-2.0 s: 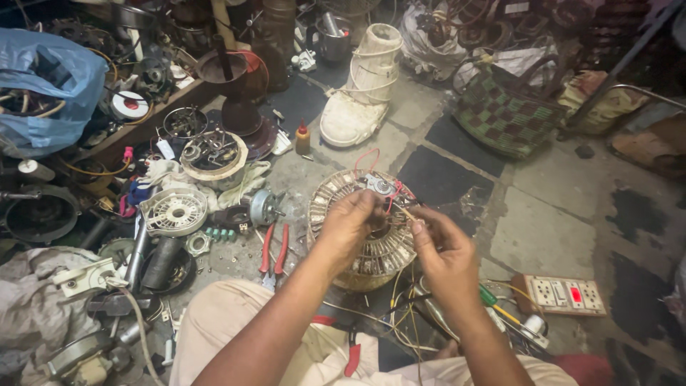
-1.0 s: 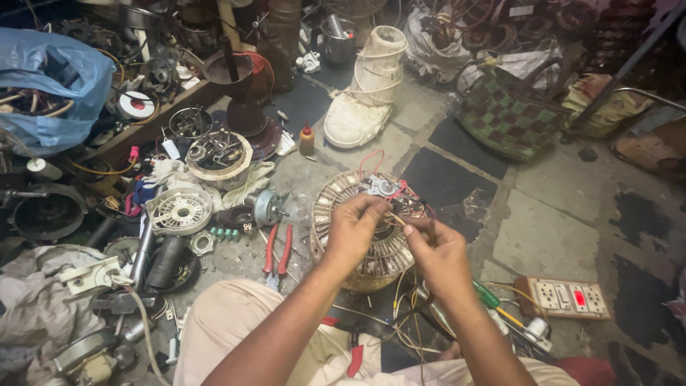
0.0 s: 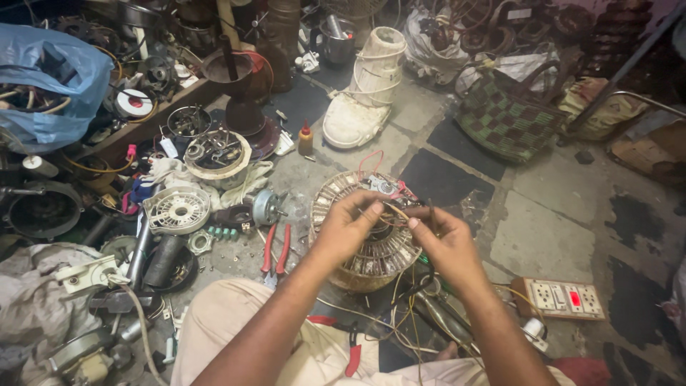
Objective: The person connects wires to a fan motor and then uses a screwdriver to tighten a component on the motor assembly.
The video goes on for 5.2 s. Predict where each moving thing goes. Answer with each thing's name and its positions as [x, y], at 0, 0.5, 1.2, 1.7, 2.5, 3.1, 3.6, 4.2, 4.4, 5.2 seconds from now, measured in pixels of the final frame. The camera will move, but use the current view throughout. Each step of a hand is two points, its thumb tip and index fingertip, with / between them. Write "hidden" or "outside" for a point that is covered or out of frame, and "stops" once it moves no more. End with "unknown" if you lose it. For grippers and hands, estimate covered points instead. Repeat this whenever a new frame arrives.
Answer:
black-sleeved wire lead with tan tip: hidden hidden hidden hidden [319, 267] [424, 251] [431, 167] [413, 178] [410, 177] [415, 225]
left hand: [381, 206]/[387, 200] [337, 209]/[332, 189] [292, 248]/[276, 232] [285, 233]/[277, 234] [329, 215]/[339, 203] [425, 239]/[423, 229] [378, 159]/[381, 157] [382, 166]/[386, 163] [382, 162]/[390, 162] [375, 153]/[387, 160]
right hand: [412, 224]/[406, 217] [405, 238]/[402, 227] [445, 300]/[453, 283] [432, 312]/[435, 294] [431, 321]/[425, 308] [439, 230]/[429, 224] [428, 157]/[426, 153] [411, 177]/[412, 172] [410, 177]/[410, 173] [423, 177]/[423, 173]

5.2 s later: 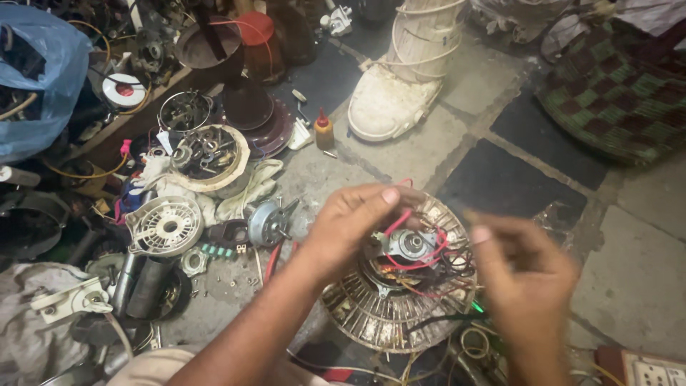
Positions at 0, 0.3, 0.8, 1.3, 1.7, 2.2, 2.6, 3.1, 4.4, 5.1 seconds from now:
small yellow screwdriver: hidden [583, 276] [613, 283] hidden hidden hidden hidden hidden hidden hidden
black-sleeved wire lead with tan tip: [456, 316] [562, 305] [592, 308] [531, 215] [465, 235] [451, 236] [444, 232] [437, 230] [445, 243] [390, 244]
left hand: [395, 197]/[418, 202] [375, 181]/[402, 183] [388, 209]/[392, 200] [402, 201]/[416, 186] [416, 209]/[427, 201] [412, 206]/[423, 207] [416, 212]/[425, 209] [416, 213]/[426, 210] [398, 202]/[399, 177] [375, 294]/[367, 281]
right hand: [477, 235]/[478, 225] [623, 223]/[629, 215] [681, 225]/[685, 219] [538, 225]/[547, 205] [467, 241]/[466, 220] [454, 243]/[452, 223] [449, 242]/[447, 223] [439, 241]/[441, 219] [442, 246]/[445, 219] [508, 256]/[514, 231]

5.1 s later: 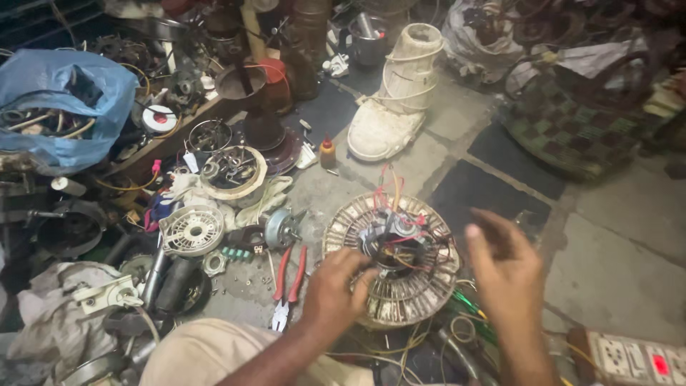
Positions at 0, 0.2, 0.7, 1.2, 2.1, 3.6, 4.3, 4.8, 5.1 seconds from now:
socket board with red indicator: [631, 361] [631, 361] [631, 361] [631, 361] [631, 361] [551, 278] [520, 265] stops
small yellow screwdriver: hidden hidden outside [385, 385] stops
black-sleeved wire lead with tan tip: [384, 234] [369, 236] [381, 246] [391, 236] [375, 230] stops
left hand: [373, 273]/[367, 263] [363, 265]/[358, 259] [376, 273]/[372, 266] [382, 267]/[378, 261] [370, 263]/[368, 256] [367, 259]/[364, 252] stops
right hand: [470, 236]/[474, 220] [477, 322]/[481, 301] outside [463, 377]/[465, 350] outside [567, 304]/[569, 294] [470, 322]/[469, 307] [446, 315]/[443, 328] [429, 290]/[431, 308]

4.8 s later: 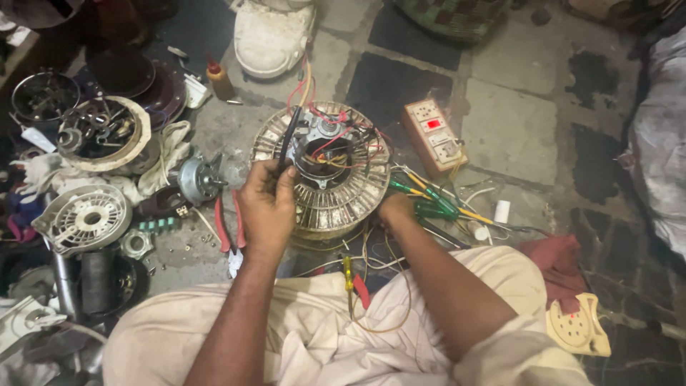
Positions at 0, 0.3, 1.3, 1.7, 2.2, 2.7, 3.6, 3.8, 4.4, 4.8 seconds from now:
right hand: [380, 203]/[381, 215] [360, 187]/[366, 201] [405, 207]/[398, 197] [405, 205]/[399, 196] [406, 204]/[401, 197] [404, 205]/[399, 196] [405, 204]/[400, 195] [391, 205]/[384, 196] [397, 205]/[393, 201] [400, 205]/[396, 201]

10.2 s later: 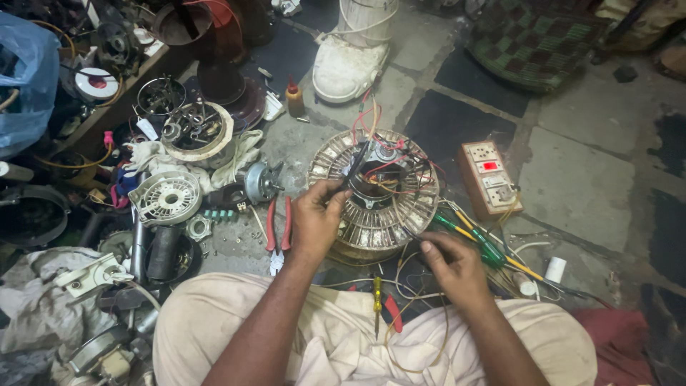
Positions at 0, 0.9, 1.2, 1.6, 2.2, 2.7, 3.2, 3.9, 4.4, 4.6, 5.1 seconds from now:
right hand: [426, 244]/[424, 234] [441, 240]/[440, 235] [441, 240]/[440, 235] [440, 239]/[440, 236] [440, 240]/[440, 236] [440, 239]/[440, 236] [439, 240]/[440, 236] [440, 240]/[440, 236] [460, 245]/[459, 246] [460, 244]/[458, 245] [465, 243]/[464, 241]

